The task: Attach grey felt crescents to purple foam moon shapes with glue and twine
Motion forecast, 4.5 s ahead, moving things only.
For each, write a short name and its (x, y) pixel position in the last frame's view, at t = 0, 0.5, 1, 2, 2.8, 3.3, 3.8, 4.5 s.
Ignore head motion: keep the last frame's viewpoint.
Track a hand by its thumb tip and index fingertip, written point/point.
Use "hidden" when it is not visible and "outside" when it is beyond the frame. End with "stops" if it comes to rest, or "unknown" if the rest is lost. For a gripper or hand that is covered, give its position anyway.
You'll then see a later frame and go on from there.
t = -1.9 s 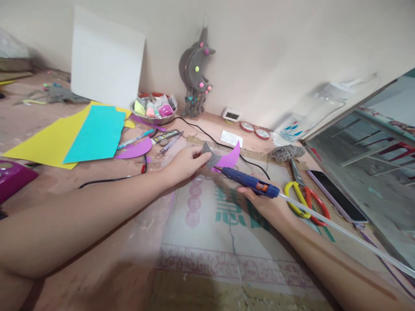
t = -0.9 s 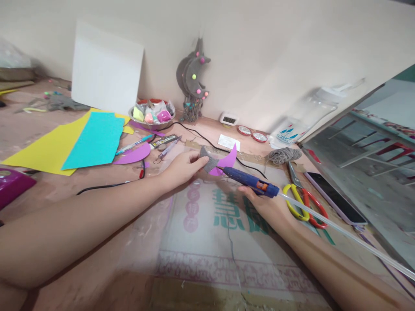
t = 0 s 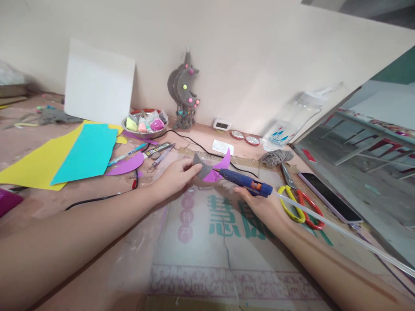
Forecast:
blue hot glue gun: (246, 181) (247, 181) (247, 180) (266, 167) (243, 146) (235, 137) stops
purple foam crescent with grey wrapped end: (214, 172) (214, 173) (214, 173) (210, 164) (209, 163) (210, 165) (217, 153) (223, 179)
left hand: (203, 166)/(197, 176) (203, 167)/(194, 178) (203, 168)/(195, 179) (198, 159)/(190, 169) (195, 158)/(189, 169) (199, 158)/(190, 170) (203, 151)/(198, 165) (214, 184)/(215, 178)
right hand: (233, 185)/(234, 185) (235, 184)/(233, 182) (235, 185)/(234, 184) (257, 170)/(246, 181) unknown

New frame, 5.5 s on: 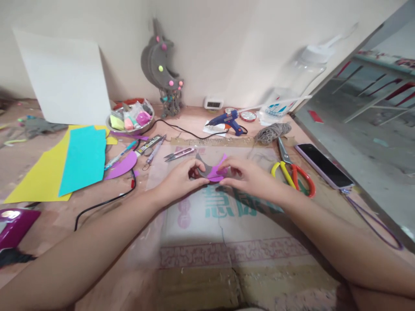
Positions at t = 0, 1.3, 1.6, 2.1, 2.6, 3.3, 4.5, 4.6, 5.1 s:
purple foam crescent with grey wrapped end: (215, 173) (215, 178) (215, 179) (211, 181) (212, 183) (215, 187) (220, 161) (220, 162) (216, 161)
left hand: (209, 180)/(204, 172) (208, 185)/(208, 175) (206, 183)/(207, 173) (203, 169)/(204, 155) (203, 169)/(206, 158) (204, 170)/(208, 158) (205, 173)/(204, 147) (205, 172)/(206, 155) (203, 169)/(203, 155)
right hand: (221, 180)/(218, 172) (220, 173)/(218, 173) (222, 174)/(220, 177) (219, 176)/(217, 179) (221, 172)/(220, 174) (227, 162)/(226, 164) (229, 158)/(232, 170) (227, 159)/(231, 170) (222, 160)/(227, 170)

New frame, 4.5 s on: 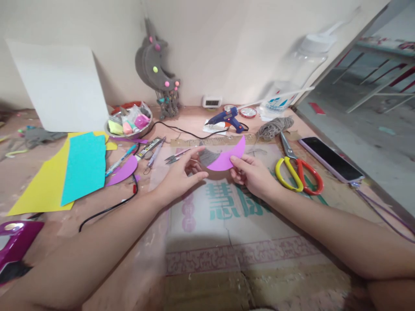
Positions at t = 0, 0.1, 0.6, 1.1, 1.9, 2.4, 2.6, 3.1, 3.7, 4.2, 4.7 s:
purple foam crescent with grey wrapped end: (222, 161) (221, 162) (218, 165) (222, 162) (227, 159) (218, 167) (223, 168) (211, 176) (203, 171) (169, 156) (173, 157)
left hand: (208, 174)/(204, 148) (207, 174)/(207, 156) (205, 171)/(204, 155) (198, 157)/(197, 148) (182, 143)/(195, 160) (200, 152)/(192, 162) (205, 153)/(199, 162) (209, 155)/(206, 163) (199, 150)/(192, 165) (166, 130)/(169, 130) (168, 135)/(171, 133)
right hand: (231, 158)/(235, 170) (229, 158)/(234, 170) (224, 159)/(230, 170) (229, 156)/(240, 164) (231, 152)/(241, 160) (223, 159)/(233, 164) (221, 159)/(231, 167) (219, 177)/(209, 172) (222, 173)/(217, 162) (283, 146)/(287, 152) (282, 154)/(284, 153)

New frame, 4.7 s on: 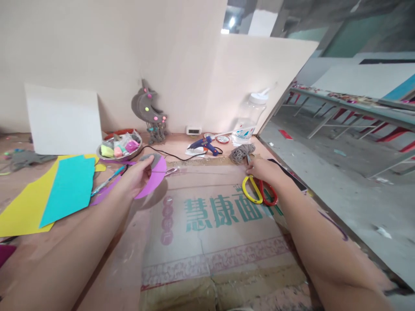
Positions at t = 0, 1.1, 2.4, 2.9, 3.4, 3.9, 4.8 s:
purple foam crescent with grey wrapped end: (156, 175) (162, 181) (166, 197) stops
bundle of grey twine: (242, 154) hidden (235, 161) (243, 159) (251, 157) (224, 169) (255, 158)
left hand: (153, 157)/(156, 156) (163, 163)/(164, 164) (172, 163)/(173, 178) (130, 145)/(130, 159) (179, 174)/(177, 158) (199, 187)/(201, 188) (146, 152)/(147, 158)

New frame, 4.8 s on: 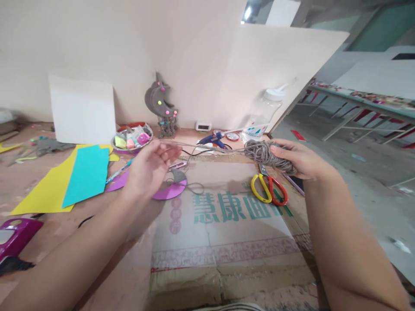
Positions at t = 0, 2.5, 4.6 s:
bundle of grey twine: (268, 155) (352, 127) (296, 141)
left hand: (161, 143)/(162, 149) (157, 133)/(160, 141) (120, 204)/(139, 190)
right hand: (269, 148)/(264, 148) (360, 122)/(336, 112) (293, 140)/(294, 135)

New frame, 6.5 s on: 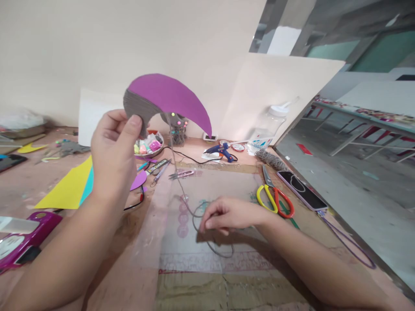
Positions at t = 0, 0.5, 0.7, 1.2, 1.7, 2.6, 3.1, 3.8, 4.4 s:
purple foam crescent with grey wrapped end: (165, 95) (161, 89) (122, 82) (182, 119) (183, 162) (183, 169) (200, 186) (191, 180) (190, 183)
left hand: (140, 119)/(136, 117) (134, 116)/(134, 121) (104, 110)/(103, 111) (156, 130)/(153, 131) (173, 155)/(173, 153) (180, 171)/(182, 172) (170, 155)/(170, 155) (172, 158)/(171, 159) (177, 159)/(175, 161)

